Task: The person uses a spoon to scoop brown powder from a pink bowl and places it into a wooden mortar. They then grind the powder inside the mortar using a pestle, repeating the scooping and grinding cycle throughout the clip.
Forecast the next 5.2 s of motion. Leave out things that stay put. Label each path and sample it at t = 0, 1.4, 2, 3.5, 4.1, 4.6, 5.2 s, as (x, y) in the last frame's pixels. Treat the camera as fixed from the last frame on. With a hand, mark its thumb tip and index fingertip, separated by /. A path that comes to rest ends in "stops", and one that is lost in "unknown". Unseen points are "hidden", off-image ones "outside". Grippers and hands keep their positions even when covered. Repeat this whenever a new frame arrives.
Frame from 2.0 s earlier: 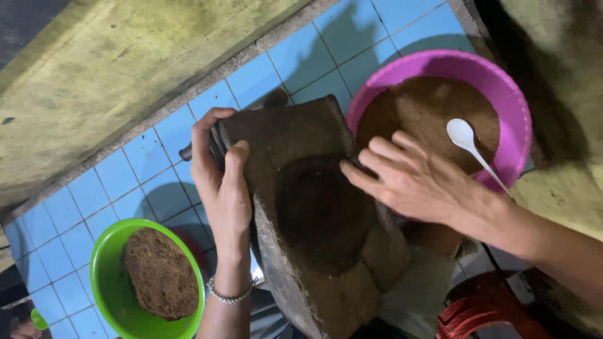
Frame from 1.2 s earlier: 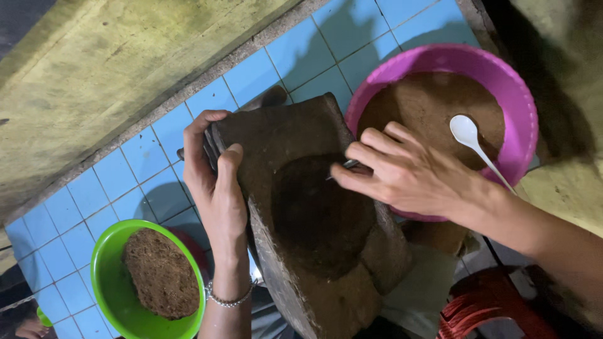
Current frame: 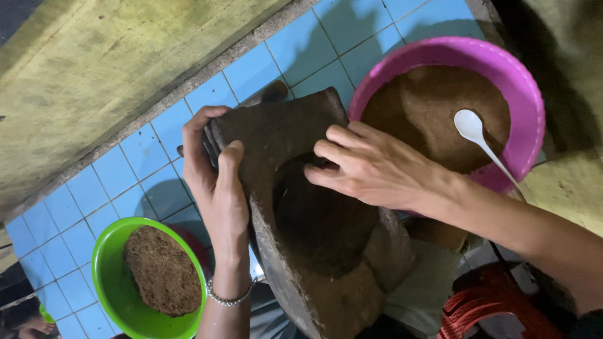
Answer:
metal spoon: (318, 169) hidden hidden (346, 205) (338, 195) (330, 184) (321, 178)
right hand: (332, 161)/(317, 165) (392, 248)/(362, 215) (375, 258)/(340, 233) (363, 207)/(335, 195) (344, 200)/(338, 190) (335, 166)/(314, 179) (357, 173)/(329, 174)

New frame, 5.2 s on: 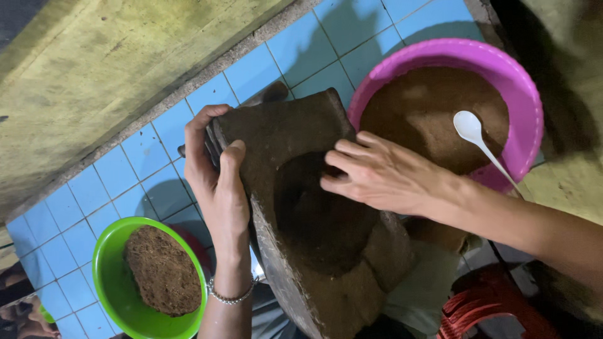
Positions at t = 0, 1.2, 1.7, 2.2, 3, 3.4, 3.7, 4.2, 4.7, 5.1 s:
dark wooden mortar: (312, 208) (311, 207) (315, 206) (315, 205) (315, 213) (317, 214) (320, 214) (311, 215) (305, 215) (304, 217)
metal spoon: (320, 177) (324, 172) (324, 181) (344, 194) (383, 220) (390, 210) (360, 210) (329, 194) (302, 180) (326, 155)
left hand: (237, 148)/(229, 116) (236, 146)/(227, 116) (241, 143)/(232, 115) (243, 141)/(235, 111) (245, 142)/(237, 110) (243, 142)/(236, 111) (244, 141)/(237, 111) (234, 139)/(224, 110) (228, 143)/(217, 117) (228, 145)/(220, 121)
right hand: (356, 173)/(328, 173) (358, 165)/(335, 158) (353, 183)/(334, 173) (400, 221)/(361, 208) (408, 228)/(396, 217) (414, 213)/(405, 203) (381, 218)/(370, 204) (342, 164)/(324, 167) (336, 168)/(318, 169) (349, 148)/(337, 144)

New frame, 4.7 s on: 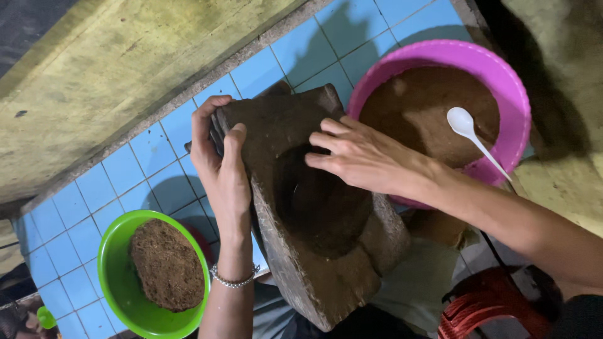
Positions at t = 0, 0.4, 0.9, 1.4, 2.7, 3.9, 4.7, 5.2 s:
dark wooden mortar: (307, 199) (307, 198) (318, 197) (323, 195) (321, 192) (309, 196) stops
metal spoon: (304, 172) (327, 146) (349, 149) hidden (474, 143) (363, 188) (377, 197) (363, 178)
left hand: (237, 130)/(227, 106) (238, 129)/(231, 108) (252, 126)/(245, 100) (263, 124)/(256, 94) (257, 124)/(249, 101) (249, 130)/(241, 103) (246, 129)/(238, 102) (251, 130)/(243, 99)
right hand: (336, 161)/(319, 162) (348, 139)/(337, 136) (395, 147)/(360, 140) (387, 172)/(386, 170) (503, 149)/(498, 141) (390, 200)/(370, 189) (393, 219)/(391, 204) (405, 187)/(376, 174)

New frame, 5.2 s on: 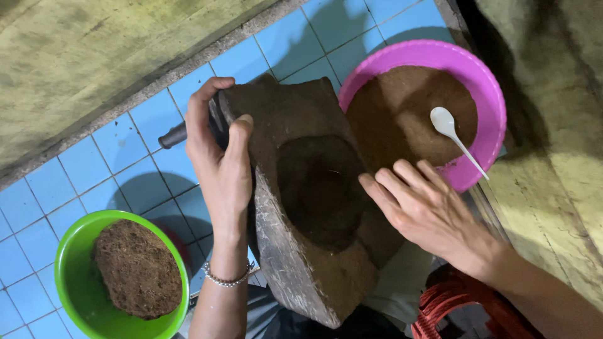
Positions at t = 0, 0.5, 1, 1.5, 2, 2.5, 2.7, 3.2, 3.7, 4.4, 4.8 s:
dark wooden mortar: (305, 193) (304, 193) (307, 193) (303, 195) (307, 195) (304, 197) (304, 196) (304, 196) (295, 200) stops
metal spoon: (354, 176) (356, 173) (359, 175) (362, 176) (366, 175) (455, 172) (460, 173) (474, 162) (402, 179) (350, 192) (322, 199)
left hand: (243, 124)/(235, 89) (240, 122)/(232, 91) (243, 121)/(234, 89) (238, 125)/(229, 93) (239, 122)/(230, 92) (228, 128)/(218, 99) (225, 129)/(217, 100) (227, 128)/(217, 100) (218, 131)/(207, 103) (223, 128)/(214, 101) (225, 129)/(217, 97)
right hand: (395, 185)/(367, 172) (382, 183)/(367, 164) (366, 184)/(361, 175) (356, 184)/(350, 177) (385, 177)/(376, 167) (483, 177)/(472, 169) (484, 182)/(479, 173) (511, 169)/(509, 169) (441, 182)/(440, 177) (350, 221)/(338, 211) (356, 212)/(334, 203)

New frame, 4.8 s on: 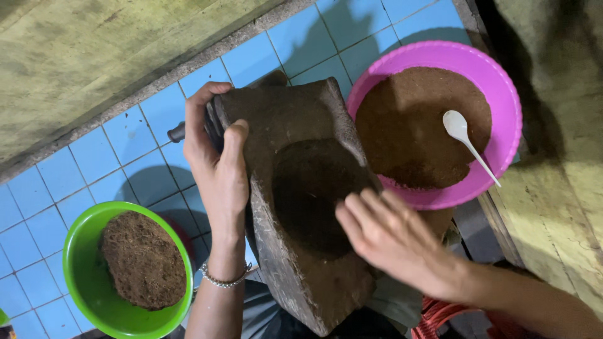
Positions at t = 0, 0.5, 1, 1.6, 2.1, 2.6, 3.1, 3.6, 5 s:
dark wooden mortar: (305, 198) (309, 199) (312, 199) (306, 198) (306, 198) (307, 196) (312, 197) (312, 197) (318, 197)
metal spoon: (331, 201) hidden hidden hidden hidden (368, 170) (364, 182) (349, 215) (311, 160)
left hand: (238, 127)/(231, 95) (241, 126)/(234, 94) (243, 124)/(237, 91) (236, 125)/(230, 95) (237, 127)/(229, 95) (237, 127)/(230, 96) (241, 124)/(234, 93) (242, 124)/(235, 94) (251, 122)/(243, 89)
right hand: (365, 215)/(343, 205) (359, 151)/(325, 152) (345, 147)/(321, 143) (358, 155)/(336, 151) (361, 161)/(346, 157) (388, 180)/(358, 177) (388, 193)/(348, 184) (383, 238)/(358, 215) (334, 142)/(323, 141)

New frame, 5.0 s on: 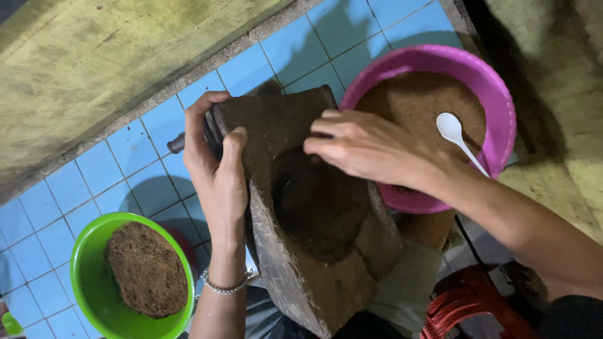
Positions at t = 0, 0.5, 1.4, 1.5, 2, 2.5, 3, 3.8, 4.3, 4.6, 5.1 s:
metal spoon: (303, 168) (319, 162) (347, 202) (347, 199) (351, 187) (354, 174) (344, 179) (338, 187) (335, 191) (326, 168) (320, 174)
left hand: (238, 135)/(229, 104) (235, 136)/(225, 108) (237, 134)/(229, 106) (237, 135)/(229, 107) (232, 138)/(225, 107) (226, 137)/(219, 108) (234, 135)/(226, 105) (233, 135)/(226, 105) (236, 134)/(227, 105) stops
right hand: (325, 149)/(315, 148) (349, 148)/(337, 147) (387, 210)/(355, 198) (367, 235)/(342, 220) (366, 240)/(334, 218) (381, 187)/(365, 183) (379, 175)/(356, 169) (366, 170)/(341, 162) (371, 187)/(351, 180) (352, 164)/(336, 160) (347, 170)/(336, 165)

